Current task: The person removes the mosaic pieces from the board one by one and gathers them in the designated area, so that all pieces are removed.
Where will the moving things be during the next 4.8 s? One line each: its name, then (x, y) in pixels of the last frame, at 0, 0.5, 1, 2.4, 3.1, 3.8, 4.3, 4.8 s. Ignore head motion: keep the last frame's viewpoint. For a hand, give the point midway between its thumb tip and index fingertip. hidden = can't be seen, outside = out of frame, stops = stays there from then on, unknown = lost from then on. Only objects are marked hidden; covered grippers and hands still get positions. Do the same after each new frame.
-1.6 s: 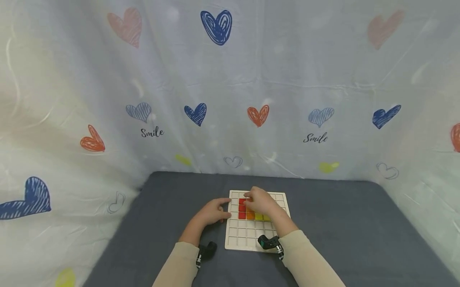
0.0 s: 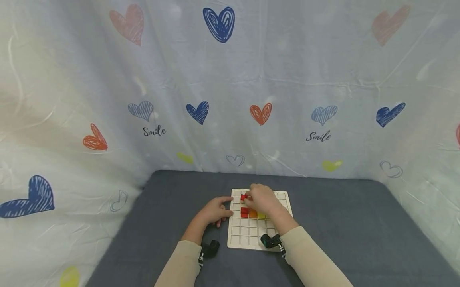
red square mosaic tile: (244, 197) (263, 192) (289, 193) hidden (296, 203) stops
orange square mosaic tile: (252, 200) (252, 200) (252, 200) (252, 200) (252, 200) (252, 199) (253, 194) (268, 190)
right hand: (244, 200) (263, 194) (289, 196) (280, 191) (254, 196) (251, 199) (253, 195) (269, 191)

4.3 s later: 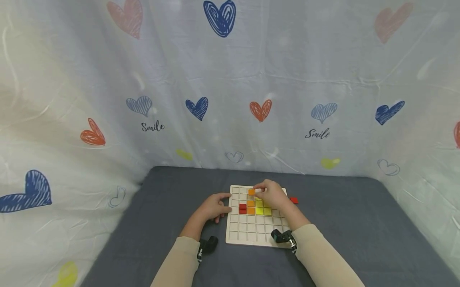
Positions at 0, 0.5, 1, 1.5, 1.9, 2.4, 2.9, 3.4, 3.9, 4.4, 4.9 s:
orange square mosaic tile: (252, 191) (267, 187) (285, 188) (300, 193) (303, 198) stops
right hand: (252, 192) (268, 188) (287, 189) (301, 194) (305, 198) (305, 198) (292, 188) (271, 188) (259, 195) stops

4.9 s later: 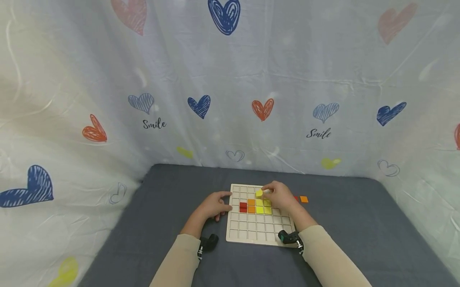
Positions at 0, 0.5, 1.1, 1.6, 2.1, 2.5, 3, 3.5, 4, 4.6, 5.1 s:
yellow square mosaic tile: (259, 193) (270, 187) (295, 185) (313, 191) (314, 198) stops
right hand: (260, 193) (271, 187) (297, 185) (314, 192) (317, 199) (317, 198) (308, 186) (286, 183) (269, 195) (267, 196) (269, 192)

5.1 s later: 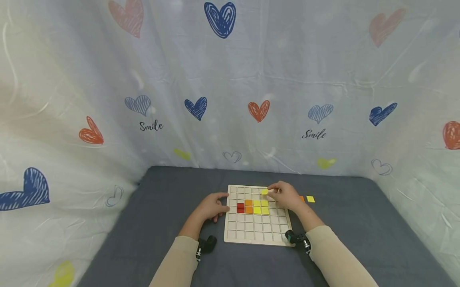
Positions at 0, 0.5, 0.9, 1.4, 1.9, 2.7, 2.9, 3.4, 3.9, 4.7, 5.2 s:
yellow square mosaic tile: (264, 191) (275, 186) (289, 185) (313, 189) (322, 197) stops
red square mosaic tile: (241, 206) (241, 206) (241, 206) (241, 206) (241, 206) (241, 206) (241, 206) (241, 206) (241, 206) (241, 204) (253, 195)
right hand: (267, 192) (276, 187) (291, 186) (313, 191) (325, 198) (312, 191) (298, 188) (265, 192) (245, 199) (241, 204) (254, 196)

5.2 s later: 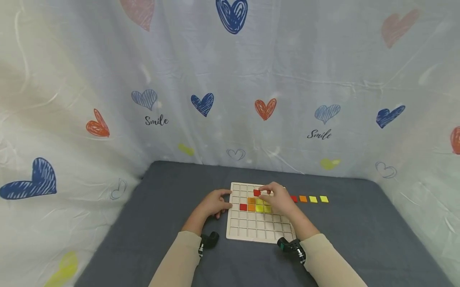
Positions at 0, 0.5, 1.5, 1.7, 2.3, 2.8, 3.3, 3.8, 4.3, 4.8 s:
red square mosaic tile: (257, 193) (276, 189) (297, 206) stops
right hand: (257, 194) (276, 191) (298, 207) (297, 208) (296, 198) (281, 191) (262, 192) (251, 201) (250, 200) (252, 197)

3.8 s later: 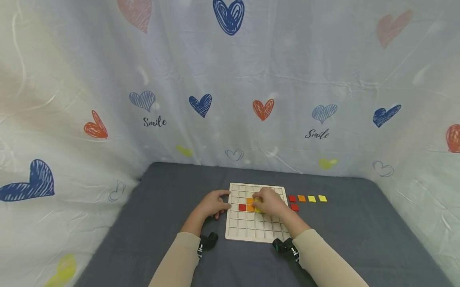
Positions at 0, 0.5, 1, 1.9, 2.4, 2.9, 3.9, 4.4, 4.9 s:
orange square mosaic tile: (249, 201) (250, 200) (250, 197) (273, 186) (299, 191) (305, 204) stops
right hand: (250, 201) (249, 200) (250, 197) (275, 186) (301, 191) (307, 205) (299, 196) (285, 191) (268, 191)

